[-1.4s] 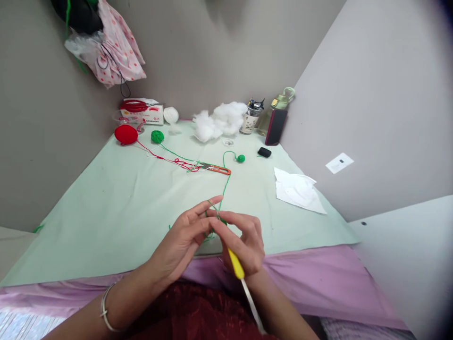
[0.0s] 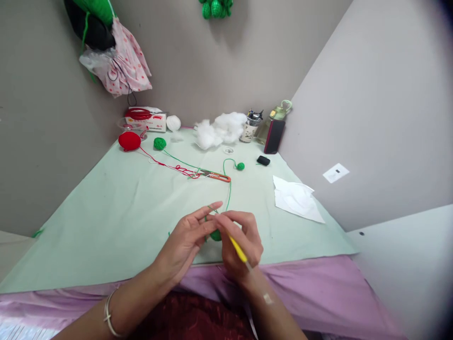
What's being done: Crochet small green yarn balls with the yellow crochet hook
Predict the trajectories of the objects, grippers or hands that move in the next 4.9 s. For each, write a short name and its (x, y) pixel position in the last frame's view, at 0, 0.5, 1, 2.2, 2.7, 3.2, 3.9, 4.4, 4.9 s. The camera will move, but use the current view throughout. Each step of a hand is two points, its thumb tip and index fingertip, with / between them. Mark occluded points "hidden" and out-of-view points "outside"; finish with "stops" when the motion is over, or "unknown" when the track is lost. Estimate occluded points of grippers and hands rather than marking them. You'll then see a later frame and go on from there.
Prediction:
yellow crochet hook: (239, 250) (262, 225) (227, 256) (257, 209) (233, 172) (151, 155) (170, 161) (176, 173) (205, 182)
small green crocheted ball: (216, 234) (213, 233) (212, 236) (214, 213) (198, 194) (162, 179) (167, 182) (174, 191) (187, 195)
orange thread snips: (216, 176) (216, 176) (216, 176) (216, 176) (216, 176) (209, 170) (216, 173) (191, 179) (204, 204)
green yarn ball with loose strand: (160, 144) (160, 144) (160, 144) (160, 144) (160, 144) (160, 144) (162, 147) (150, 154) (150, 154)
left hand: (220, 216)/(220, 199) (219, 217)/(223, 202) (220, 216)/(219, 200) (221, 190)/(223, 181) (207, 172)/(205, 181) (160, 159)/(161, 167) (170, 162)/(172, 170) (177, 171)/(179, 180) (191, 179)/(192, 187)
right hand: (227, 222)/(218, 217) (235, 218)/(228, 216) (219, 224)/(206, 218) (233, 196)/(223, 194) (213, 173)/(209, 172) (219, 172)/(213, 171) (216, 175)/(218, 178) (192, 187)/(192, 189) (197, 183)/(192, 168)

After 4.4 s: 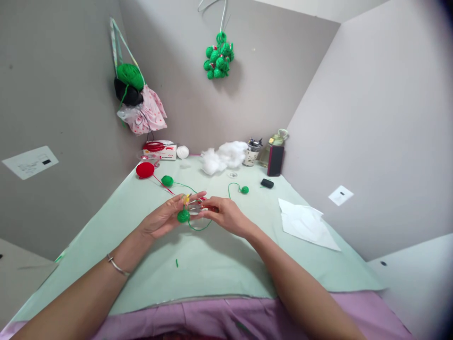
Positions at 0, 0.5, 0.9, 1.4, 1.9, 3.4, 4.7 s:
yellow crochet hook: (186, 200) (211, 208) (251, 180) (207, 213) (203, 203) (217, 203) (219, 209)
small green crocheted ball: (183, 216) (195, 220) (193, 226) (187, 228) (188, 233) (224, 192) (224, 192)
orange thread snips: (198, 205) (210, 229) (210, 229) (210, 229) (210, 229) (210, 229) (213, 225)
red yarn strand: (172, 193) (172, 193) (172, 193) (192, 229) (193, 232) (177, 207) (132, 195)
left hand: (187, 198)/(188, 207) (199, 205)/(199, 212) (202, 209)/(198, 217) (204, 214)/(199, 223) (201, 221)/(201, 228) (178, 184)/(191, 192) (132, 178)/(134, 174)
right hand: (199, 212)/(199, 214) (204, 208)/(200, 194) (243, 178)/(234, 174) (200, 221)/(210, 223) (196, 206)/(204, 218) (198, 206)/(201, 208) (216, 223)/(217, 219)

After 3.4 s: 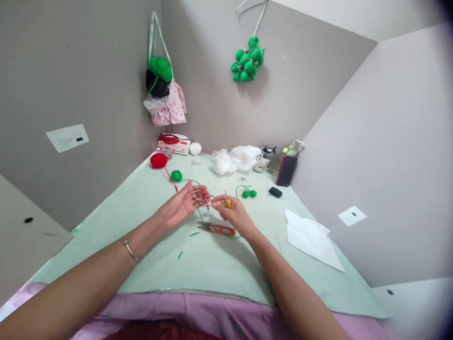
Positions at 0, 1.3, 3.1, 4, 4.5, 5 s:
yellow crochet hook: (229, 203) (228, 209) (220, 201) (217, 190) (240, 185) hidden
orange thread snips: (219, 229) (222, 225) (260, 225) stops
red yarn strand: (202, 200) (150, 182) hidden (200, 191) (162, 177) (152, 177)
left hand: (194, 178)/(206, 189) (150, 166)/(152, 162) unknown
right hand: (211, 203)/(212, 205) (224, 222)/(225, 219) (223, 204)/(210, 204) (206, 192)/(207, 201) (232, 187)/(234, 194) unknown

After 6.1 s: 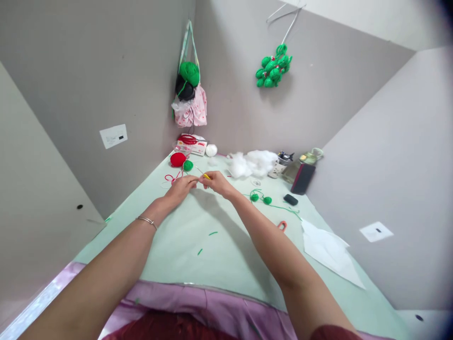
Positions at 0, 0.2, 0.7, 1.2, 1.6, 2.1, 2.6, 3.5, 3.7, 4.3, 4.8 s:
yellow crochet hook: (206, 176) (250, 185) (286, 193) (330, 202) (216, 238) (235, 171) (278, 183) (270, 199) (265, 201) (258, 204) (258, 205)
green yarn ball with loose strand: (188, 165) (188, 164) (197, 165) (198, 165) (197, 165) (196, 160) (194, 160) (196, 165) stops
left hand: (199, 180)/(198, 174) (183, 171)/(180, 167) (230, 187)/(232, 176) (215, 173)/(216, 179) (192, 135)/(193, 141) (198, 162)/(200, 169) (209, 178)/(209, 186) (245, 201)/(244, 212) (240, 210)/(241, 216) (235, 198)/(235, 201) (243, 207)/(240, 209)
right hand: (198, 180)/(201, 182) (242, 189)/(249, 195) (275, 198)/(278, 205) (312, 196)/(310, 204) (207, 253)/(210, 232) (227, 177)/(230, 173) (265, 185)/(265, 188) (254, 198)/(250, 199) (255, 199)/(250, 202) (246, 206)/(245, 211) (246, 205)/(247, 209)

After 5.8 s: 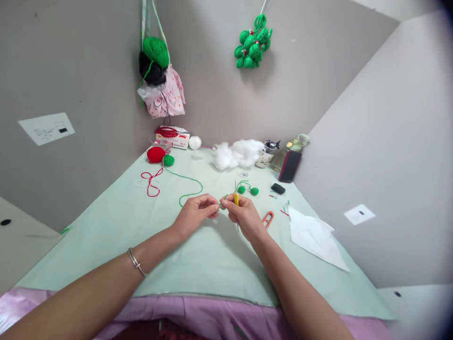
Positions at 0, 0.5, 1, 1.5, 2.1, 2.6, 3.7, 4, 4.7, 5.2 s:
yellow crochet hook: (236, 199) (241, 204) (252, 198) (237, 211) (248, 194) (252, 199) (258, 241) (259, 248) (255, 249) (261, 248)
green crochet chain: (222, 204) (221, 201) (218, 202) (218, 202) (219, 202) (229, 204) (228, 235) (227, 236) (219, 242) (220, 235)
left hand: (223, 205)/(220, 209) (222, 202)/(219, 207) (218, 198)/(215, 204) (220, 200)/(219, 205) (221, 200)/(220, 206) (214, 195)/(216, 199) (235, 239)/(226, 202) (233, 243)/(220, 198) (230, 249)/(219, 199) (224, 240)/(223, 207)
right hand: (221, 199)/(225, 205) (235, 188)/(228, 201) (237, 194)/(235, 200) (228, 208)/(218, 202) (238, 194)/(233, 194) (241, 197)/(234, 196) (244, 235)/(235, 232) (240, 240)/(231, 235) (237, 246)/(232, 243) (240, 240)/(233, 235)

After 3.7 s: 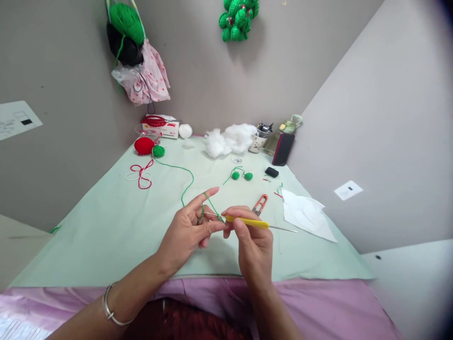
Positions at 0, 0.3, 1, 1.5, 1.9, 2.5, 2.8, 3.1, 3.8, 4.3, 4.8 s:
yellow crochet hook: (249, 222) (249, 228) (246, 229) (252, 228) (249, 247) (265, 228) (251, 228) (256, 225) (255, 233) (269, 227) (260, 220)
green crochet chain: (220, 219) (218, 221) (211, 226) (212, 220) (221, 226) (213, 220) (219, 229) (221, 228) (220, 224) (215, 219) (218, 226)
left hand: (227, 222)/(218, 187) (225, 226)/(212, 185) (222, 232)/(211, 185) (215, 224)/(214, 192) (226, 230)/(221, 198) (216, 224)/(221, 203) (224, 230)/(226, 207) (224, 235)/(224, 208) (224, 223)/(223, 202) (220, 221)/(223, 205) (220, 221)/(224, 205)
right hand: (235, 218)/(226, 215) (231, 223)/(222, 218) (228, 228)/(223, 226) (231, 223)/(224, 218) (227, 227)/(220, 219) (247, 222)/(239, 220) (236, 223)/(227, 221) (240, 222)/(232, 219) (236, 225)/(227, 223) (246, 222)/(236, 221) (245, 220)/(232, 221)

